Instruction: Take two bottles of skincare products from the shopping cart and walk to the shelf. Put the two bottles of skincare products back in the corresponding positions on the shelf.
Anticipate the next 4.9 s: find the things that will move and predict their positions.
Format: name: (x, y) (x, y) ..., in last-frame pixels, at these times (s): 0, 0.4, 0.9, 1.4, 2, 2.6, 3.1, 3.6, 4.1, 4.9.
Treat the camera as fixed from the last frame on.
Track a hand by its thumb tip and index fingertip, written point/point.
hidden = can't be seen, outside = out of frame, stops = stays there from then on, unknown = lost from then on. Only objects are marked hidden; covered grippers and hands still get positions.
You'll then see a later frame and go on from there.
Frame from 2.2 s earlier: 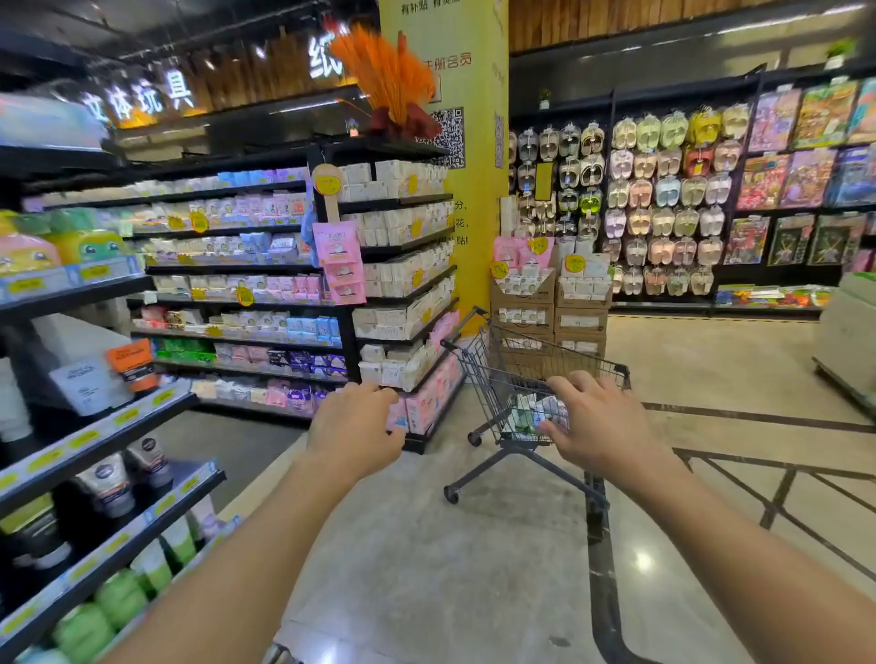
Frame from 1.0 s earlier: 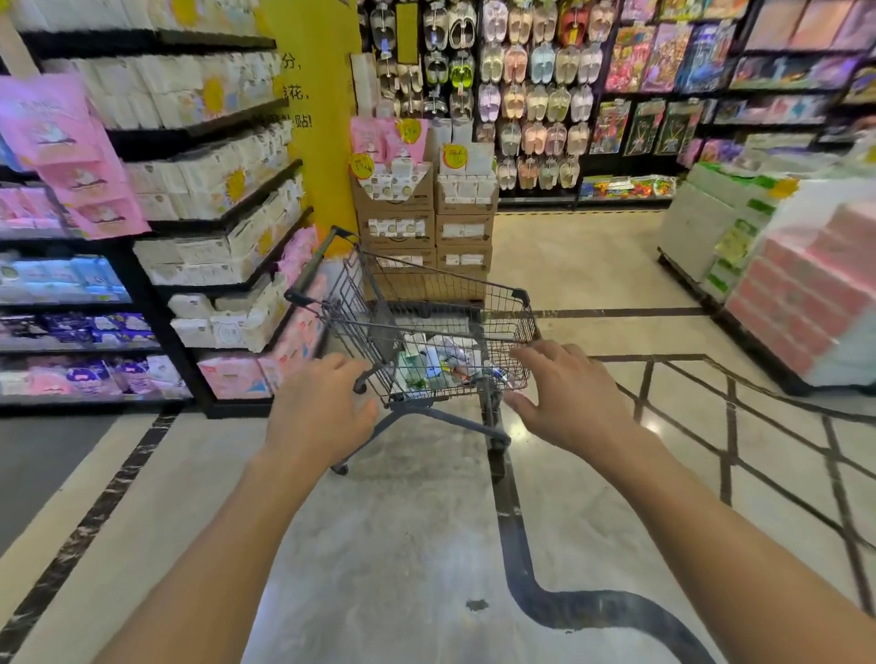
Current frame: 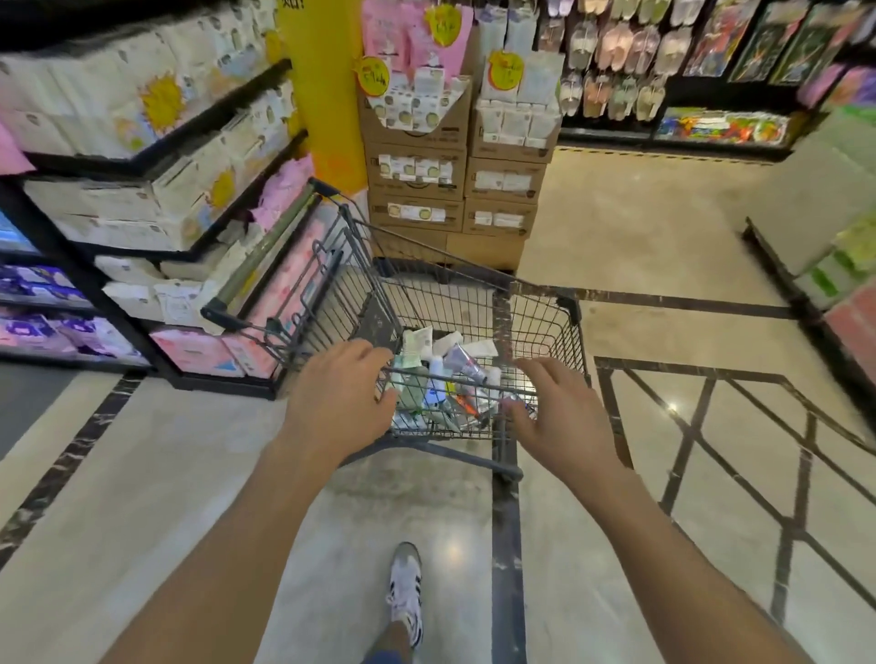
sage green tube with black cap: (411, 390) (411, 390) (411, 390) (411, 390) (420, 380) (405, 359) (439, 374) (430, 367) (398, 300) (157, 284)
light blue Nivea tube: (435, 382) (435, 382) (435, 382) (435, 382) (439, 377) (446, 353) (457, 357) (464, 350) (445, 291) (241, 235)
left hand: (395, 385)/(388, 350) (391, 317)/(389, 301) (399, 323)/(398, 318) (418, 378)/(411, 375) (424, 388)/(407, 382) (409, 357)/(406, 349) (421, 377)/(434, 360) (427, 370)/(421, 360) (408, 293)/(399, 296) (174, 281)/(154, 274)
right hand: (507, 403)/(518, 368) (470, 321)/(474, 298) (454, 326)/(455, 316) (438, 371)/(444, 371) (433, 382)/(445, 379) (447, 356)/(451, 352) (456, 358)/(460, 363) (465, 346)/(467, 352) (443, 283)/(440, 280) (239, 242)/(232, 236)

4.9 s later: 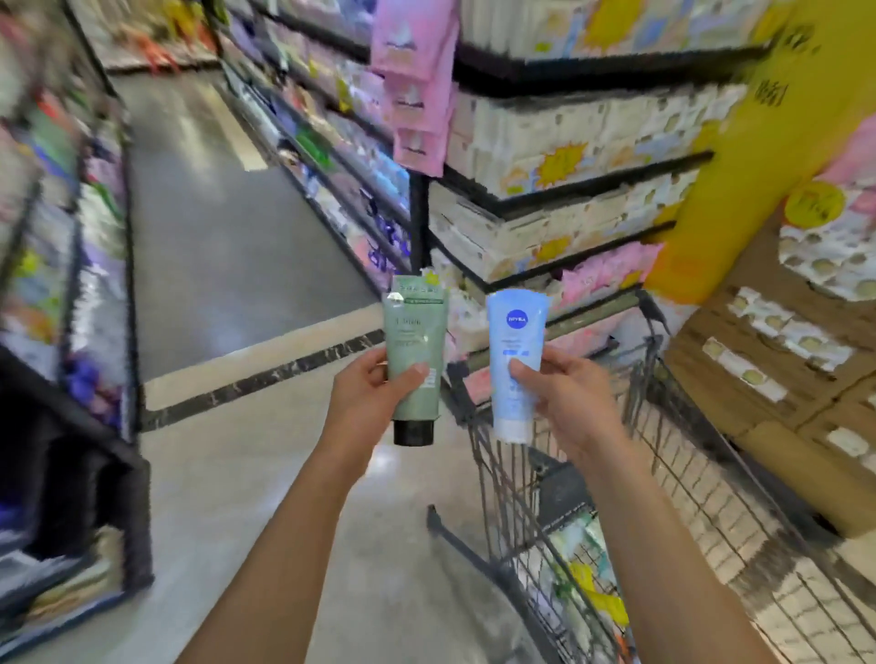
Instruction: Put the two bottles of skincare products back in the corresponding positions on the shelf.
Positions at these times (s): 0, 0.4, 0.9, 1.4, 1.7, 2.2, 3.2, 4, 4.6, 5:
sage green tube with black cap: (415, 359) outside outside hidden hidden hidden outside outside outside outside
light blue Nivea tube: (516, 361) (65, 387) outside outside outside outside outside outside outside outside
left hand: (425, 372)/(417, 352) outside outside unknown
right hand: (509, 368)/(509, 354) (57, 407)/(63, 386) outside outside outside outside outside outside outside outside

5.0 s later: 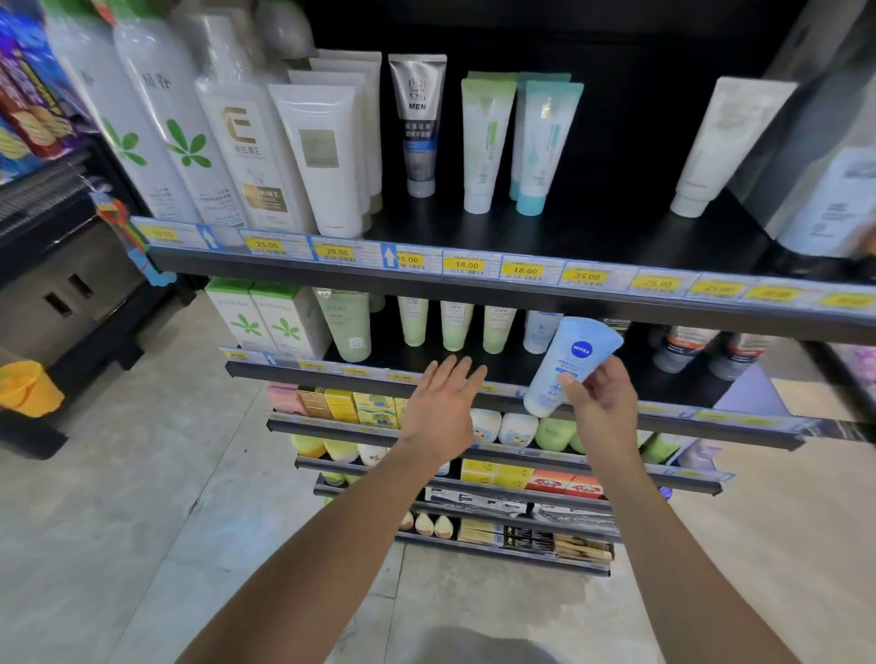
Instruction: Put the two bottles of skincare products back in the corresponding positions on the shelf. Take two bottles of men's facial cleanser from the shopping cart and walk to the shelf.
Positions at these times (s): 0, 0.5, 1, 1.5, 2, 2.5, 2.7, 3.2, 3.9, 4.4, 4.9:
light blue Nivea tube: (569, 364) (553, 347) (548, 347) (546, 345) (546, 345) (546, 345) (546, 345) hidden hidden hidden hidden
left hand: (467, 410)/(480, 359) (469, 420)/(485, 366) (465, 420)/(484, 368) (466, 408)/(480, 369) (534, 434)/(548, 400) outside outside unknown
right hand: (562, 377)/(575, 354) (555, 355)/(564, 335) (552, 355)/(559, 330) (573, 375)/(592, 346) (735, 549)/(786, 512) outside unknown

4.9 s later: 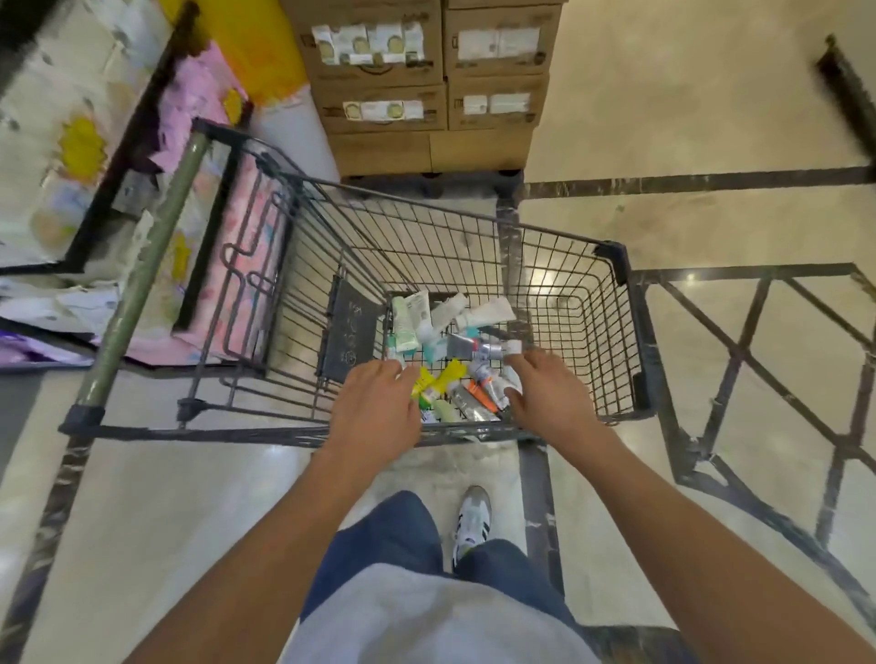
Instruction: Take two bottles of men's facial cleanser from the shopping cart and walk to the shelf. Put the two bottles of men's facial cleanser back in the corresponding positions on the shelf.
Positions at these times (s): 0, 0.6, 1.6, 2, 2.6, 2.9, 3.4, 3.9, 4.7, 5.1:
pale green tube with dark round logo: (446, 411) (446, 411) (459, 425) (454, 435) (403, 384) (395, 334) (375, 276) (148, 419) hidden hidden
silver MEN cleanser tube with dark and blue band: (469, 404) (469, 404) (478, 416) (479, 419) (468, 363) (489, 323) (452, 259) (231, 327) hidden hidden
left hand: (416, 395)/(418, 360) (426, 405)/(428, 400) (440, 415)/(454, 413) (434, 432)/(452, 426) (406, 415)/(408, 387) (417, 349)/(408, 337) (406, 300)/(385, 284) (212, 403)/(174, 410) unknown
right hand: (507, 387)/(508, 356) (485, 399)/(484, 387) (478, 398)/(463, 402) (479, 401)/(463, 400) (459, 377)/(467, 359) (471, 329)/(472, 332) (445, 269)/(443, 259) (216, 347)/(218, 335) unknown

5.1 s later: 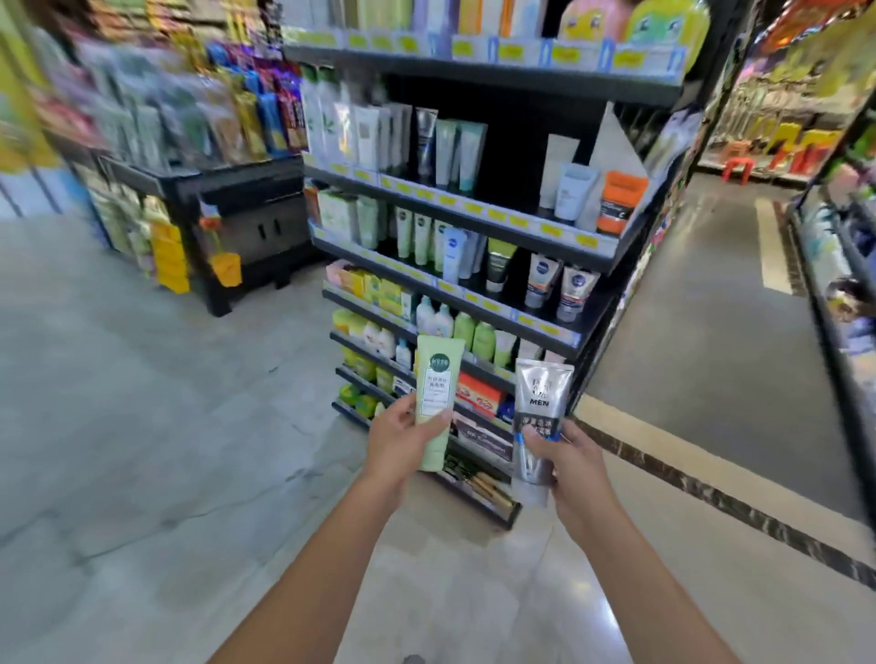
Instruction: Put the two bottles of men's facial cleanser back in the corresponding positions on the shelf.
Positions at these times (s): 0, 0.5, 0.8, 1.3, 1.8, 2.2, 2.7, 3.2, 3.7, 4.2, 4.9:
pale green tube with dark round logo: (437, 397) (374, 277) (360, 254) (335, 206) (362, 200) (376, 214) (380, 218) (375, 211) (385, 211) stops
silver MEN cleanser tube with dark and blue band: (538, 424) (441, 317) (420, 289) (390, 243) (386, 230) (393, 226) (389, 222) (381, 213) (370, 145) (397, 136) (406, 138)
left hand: (453, 415)/(442, 397) (387, 322)/(376, 308) (377, 298)/(367, 287) (361, 249)/(358, 238) (381, 235)/(381, 223) (390, 248)/(391, 239) (391, 252)/(392, 242) (386, 249)/(385, 242) (371, 268)/(384, 248) (375, 195)/(382, 183) (381, 190)/(392, 177)
right hand: (521, 434)/(526, 415) (432, 326)/(437, 321) (410, 297)/(423, 296) (391, 260)/(403, 258) (392, 250)/(401, 247) (400, 247)/(407, 243) (398, 245)/(405, 242) (390, 235)/(396, 231) (377, 166)/(386, 156) (398, 149)/(408, 140) (406, 151)/(419, 148)

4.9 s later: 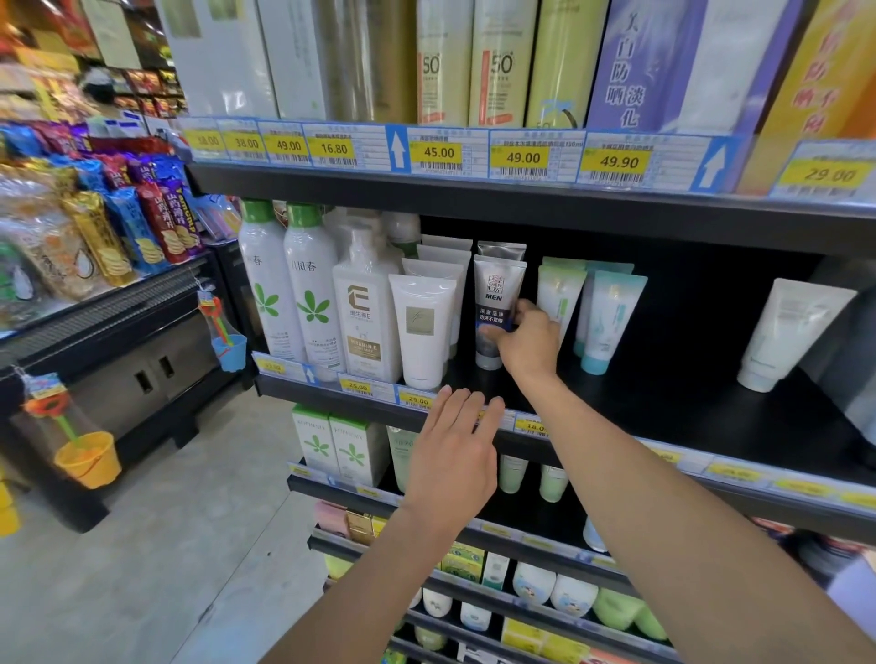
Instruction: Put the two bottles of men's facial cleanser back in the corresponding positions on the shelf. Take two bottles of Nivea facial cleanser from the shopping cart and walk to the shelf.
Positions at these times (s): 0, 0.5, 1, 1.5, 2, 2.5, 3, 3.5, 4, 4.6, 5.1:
left hand: (481, 437)/(493, 400) (476, 440)/(493, 403) (501, 471)/(513, 432) outside unknown
right hand: (483, 326)/(501, 312) (486, 339)/(513, 335) (669, 490)/(700, 443) outside unknown

